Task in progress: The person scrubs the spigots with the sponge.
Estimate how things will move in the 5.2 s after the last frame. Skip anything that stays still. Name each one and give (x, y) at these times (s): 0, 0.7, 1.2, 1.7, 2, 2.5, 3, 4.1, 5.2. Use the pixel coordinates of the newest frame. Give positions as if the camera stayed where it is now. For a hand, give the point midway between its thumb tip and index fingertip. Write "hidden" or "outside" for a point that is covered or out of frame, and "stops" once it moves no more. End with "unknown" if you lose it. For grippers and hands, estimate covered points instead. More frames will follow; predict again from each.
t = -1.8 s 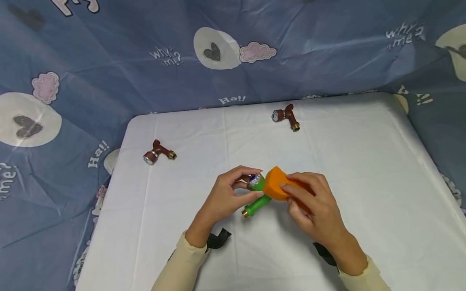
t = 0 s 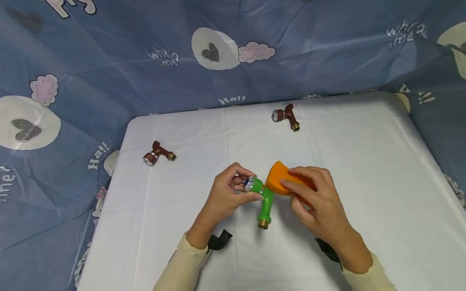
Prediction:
orange sponge: (282, 179) (281, 177) (274, 181) (294, 175) (278, 179) (276, 181) (280, 183) (271, 184) (287, 185)
green spigot: (266, 198) (265, 196) (264, 201) (264, 194) (264, 197) (262, 199) (261, 195) (267, 207) (264, 199)
right hand: (285, 189) (283, 187) (275, 192) (293, 186) (279, 190) (277, 192) (282, 194) (274, 195) (289, 194)

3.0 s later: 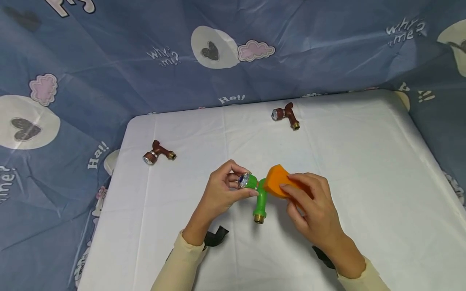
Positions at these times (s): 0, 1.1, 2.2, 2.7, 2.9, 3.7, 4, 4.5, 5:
green spigot: (261, 194) (267, 206) (264, 198) (264, 204) (263, 198) (266, 196) (268, 206) (265, 196) (263, 197)
left hand: (247, 185) (254, 190) (251, 190) (253, 193) (252, 191) (254, 188) (257, 189) (253, 188) (251, 189)

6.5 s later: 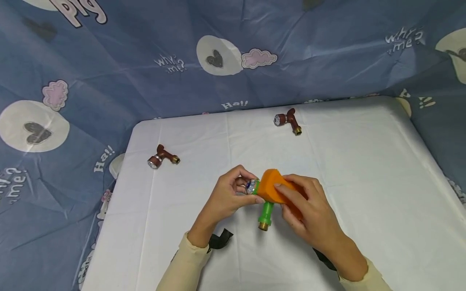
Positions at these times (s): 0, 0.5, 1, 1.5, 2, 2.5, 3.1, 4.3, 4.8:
orange sponge: (273, 186) (281, 181) (281, 183) (274, 187) (277, 185) (285, 179) (282, 182) (310, 182) (312, 183)
green spigot: (267, 207) (266, 199) (265, 199) (268, 210) (267, 203) (267, 196) (269, 198) (259, 129) (267, 124)
left hand: (254, 191) (253, 189) (253, 190) (255, 191) (254, 189) (253, 189) (254, 190) (243, 127) (252, 122)
right hand: (275, 195) (282, 191) (282, 191) (276, 196) (279, 194) (286, 187) (284, 189) (310, 187) (312, 188)

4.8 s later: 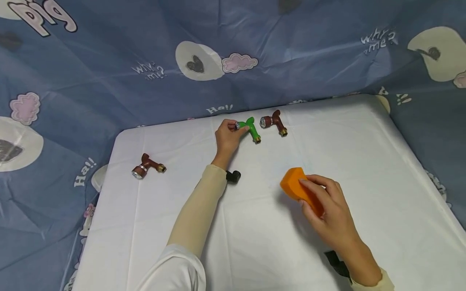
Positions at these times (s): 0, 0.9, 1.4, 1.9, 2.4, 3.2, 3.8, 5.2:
orange sponge: (297, 186) (292, 189) (292, 191) (292, 190) (277, 191) (240, 192) (271, 181) (268, 190)
brown spigot: (148, 164) (148, 164) (148, 164) (159, 158) (193, 162) (239, 176) (225, 186) (237, 191)
left hand: (238, 126) (167, 143) (148, 167) (155, 156) (190, 158) (230, 177) (225, 181) (234, 190)
right hand: (297, 191) (291, 194) (291, 197) (292, 195) (277, 196) (243, 199) (272, 187) (272, 197)

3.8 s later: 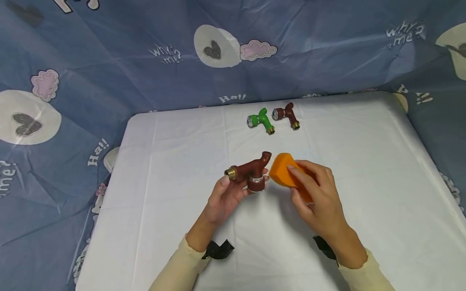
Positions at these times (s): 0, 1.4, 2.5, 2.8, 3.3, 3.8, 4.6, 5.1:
orange sponge: (285, 172) (283, 180) (285, 174) (290, 172) (265, 179) (275, 178) (263, 184) (277, 168)
brown spigot: (252, 170) (259, 177) (258, 185) (256, 181) (246, 190) (244, 168) (247, 163) (252, 165)
left hand: (239, 170) (248, 179) (250, 187) (247, 187) (244, 186) (234, 170) (237, 160) (240, 158)
right hand: (286, 178) (288, 188) (288, 182) (291, 179) (267, 185) (275, 181) (264, 188) (276, 170)

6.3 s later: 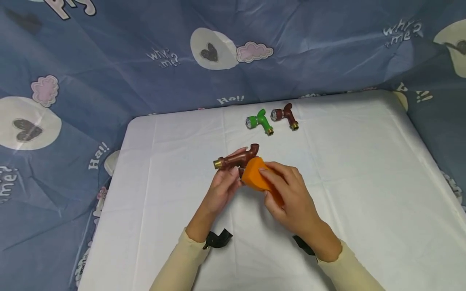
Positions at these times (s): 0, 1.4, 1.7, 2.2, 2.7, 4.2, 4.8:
orange sponge: (257, 175) (268, 185) (264, 174) (260, 187) (251, 185) (255, 193) (257, 191)
brown spigot: (240, 160) (235, 160) (240, 163) (236, 166) (232, 166) (236, 181) (228, 181)
left hand: (237, 158) (228, 154) (232, 156) (229, 157) (241, 167) (242, 169) (235, 164)
right hand: (260, 181) (268, 190) (264, 180) (260, 190) (252, 188) (255, 201) (257, 198)

